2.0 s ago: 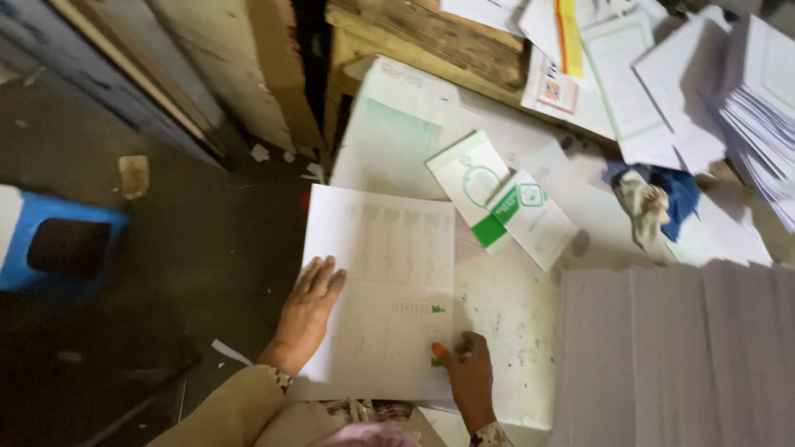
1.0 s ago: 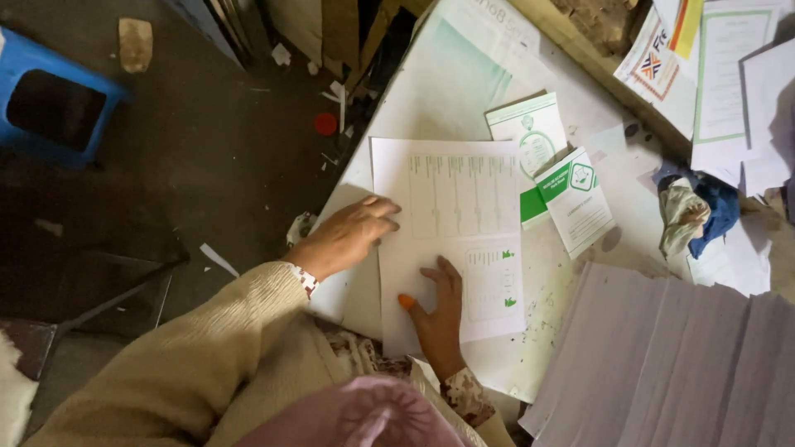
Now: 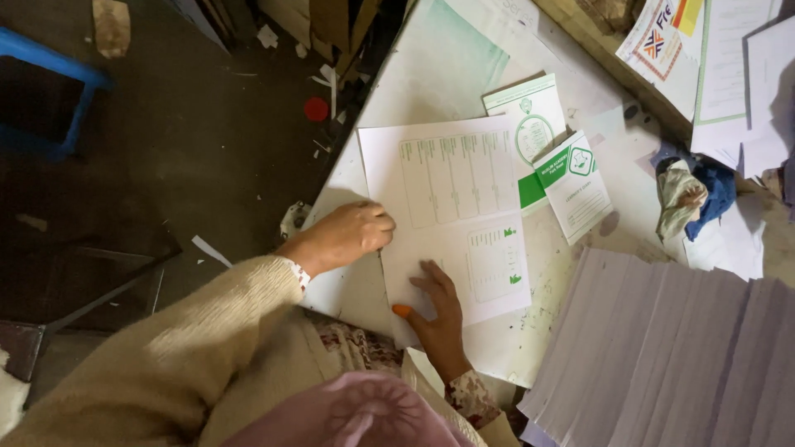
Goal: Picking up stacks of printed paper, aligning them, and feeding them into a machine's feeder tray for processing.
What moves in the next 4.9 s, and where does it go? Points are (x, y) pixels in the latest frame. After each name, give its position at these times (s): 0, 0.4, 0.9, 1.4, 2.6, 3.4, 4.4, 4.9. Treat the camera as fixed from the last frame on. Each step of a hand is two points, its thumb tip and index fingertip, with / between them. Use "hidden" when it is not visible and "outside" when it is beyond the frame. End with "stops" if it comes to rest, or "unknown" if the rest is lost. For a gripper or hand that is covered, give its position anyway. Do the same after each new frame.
white paper sheets with green print: (447, 225) (448, 224) (447, 222) (463, 248) (402, 199) (404, 197) (408, 198) (411, 199)
left hand: (383, 241)/(373, 242) (389, 236)/(380, 241) (388, 230)/(373, 238) (431, 236)/(425, 234) (329, 207)/(319, 196) (335, 203)/(324, 193) (324, 220)/(319, 225) (345, 214)/(336, 211)
right hand: (395, 302)/(411, 278) (389, 286)/(411, 276) (403, 272)/(401, 274) (632, 317)/(627, 282) (464, 199)/(489, 202) (455, 201)/(483, 183) (380, 288)/(372, 276) (387, 293)/(381, 279)

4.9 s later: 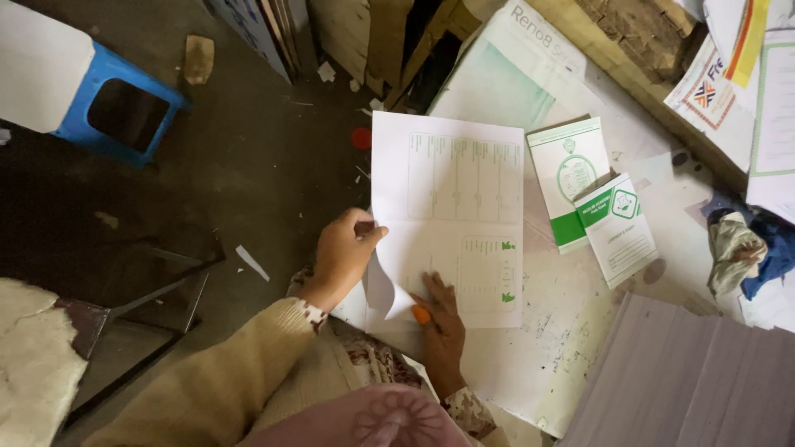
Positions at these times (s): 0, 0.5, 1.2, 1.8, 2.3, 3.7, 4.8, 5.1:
left hand: (384, 229)/(375, 226) (383, 218)/(372, 209) (388, 216)/(374, 213) (387, 217)/(370, 212) (384, 216)/(367, 210) stops
right hand: (416, 310)/(412, 296) (453, 270)/(461, 252) (460, 244)/(478, 219) (442, 243)/(462, 215) (417, 251)/(431, 222) (417, 254)/(430, 225) (497, 211)/(524, 195) (501, 228)/(525, 210)

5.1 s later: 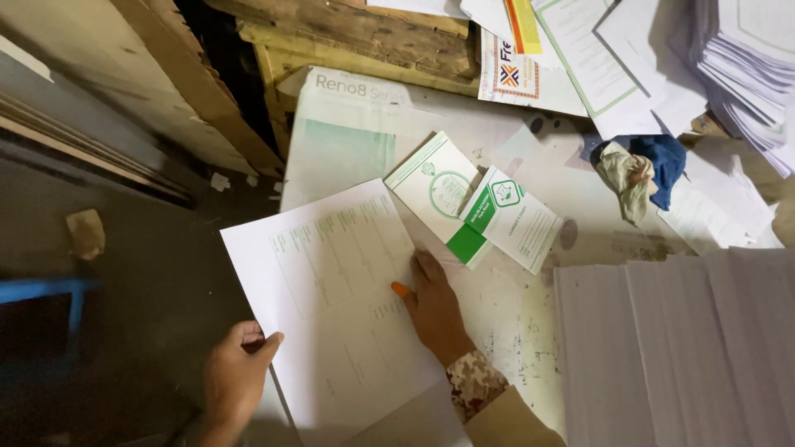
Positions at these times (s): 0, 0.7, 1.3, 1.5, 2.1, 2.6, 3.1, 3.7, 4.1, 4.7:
white paper sheets with green print: (348, 309) (345, 312) (342, 318) (342, 309) (346, 303) (337, 335) (334, 395) (390, 411) (369, 443) outside
left hand: (278, 337)/(262, 331) (279, 337)/(264, 334) (279, 342)/(261, 335) (278, 338)/(259, 332) (275, 337)/(262, 335) (257, 374)/(230, 369) (229, 428)/(219, 400) (358, 427)/(355, 402) (283, 421)/(300, 385) outside/(281, 396)
right hand: (398, 286)/(414, 254) (363, 207)/(381, 185) (442, 347)/(447, 325) (464, 384)/(467, 360) (496, 367)/(492, 347) (419, 334)/(432, 279) (436, 351)/(446, 301) (429, 437)/(451, 368) (493, 411)/(496, 326) (461, 398)/(460, 383)

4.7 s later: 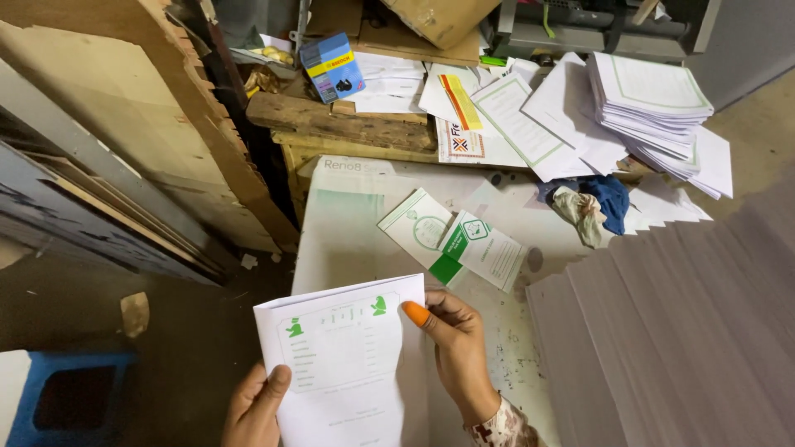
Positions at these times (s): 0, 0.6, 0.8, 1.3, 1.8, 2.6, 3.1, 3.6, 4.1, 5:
white paper sheets with green print: (348, 372) (330, 359) (331, 362) (329, 365) (326, 377) (363, 355) (366, 348) (362, 349) (365, 342) (375, 343)
left hand: (282, 367)/(299, 347) (265, 375)/(271, 352) (267, 375)/(272, 355) (264, 375)/(271, 353) (260, 379)/(269, 352) (295, 358)/(270, 336) (337, 368)/(322, 343) (336, 365)/(319, 329) (320, 350)/(322, 327) (319, 359)/(315, 322)
right hand: (409, 309)/(407, 298) (401, 327)/(415, 290) (405, 327)/(420, 298) (415, 327)/(420, 331) (416, 337)/(416, 346) (392, 334)/(400, 316) (386, 324)/(397, 310) (387, 335)/(378, 322) (347, 372)/(330, 374) (312, 337)/(305, 314)

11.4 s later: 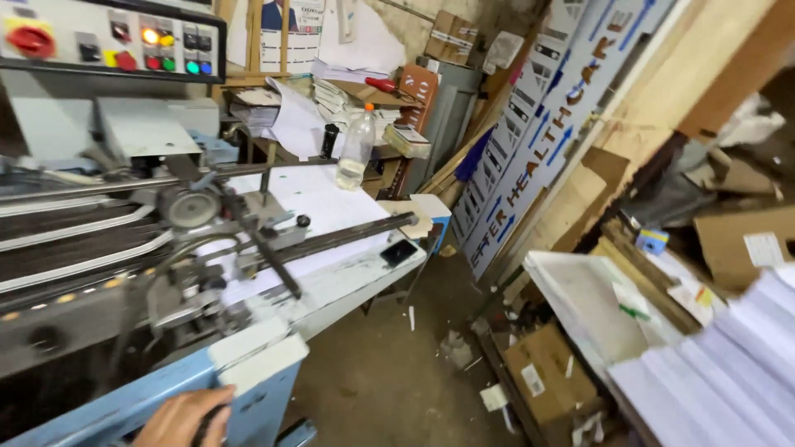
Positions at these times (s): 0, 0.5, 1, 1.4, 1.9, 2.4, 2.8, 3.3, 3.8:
clear plastic bottle with orange cap: (356, 149) (356, 149) (356, 149) (356, 149) (372, 137) (383, 169) stops
left hand: (227, 409)/(238, 386) (420, 258)/(418, 251) (401, 208)/(397, 203) (374, 207)/(367, 195) (375, 205)/(367, 190) (381, 194)/(372, 186) (379, 199)/(368, 184) (383, 201)/(371, 182) (382, 204)/(369, 179)

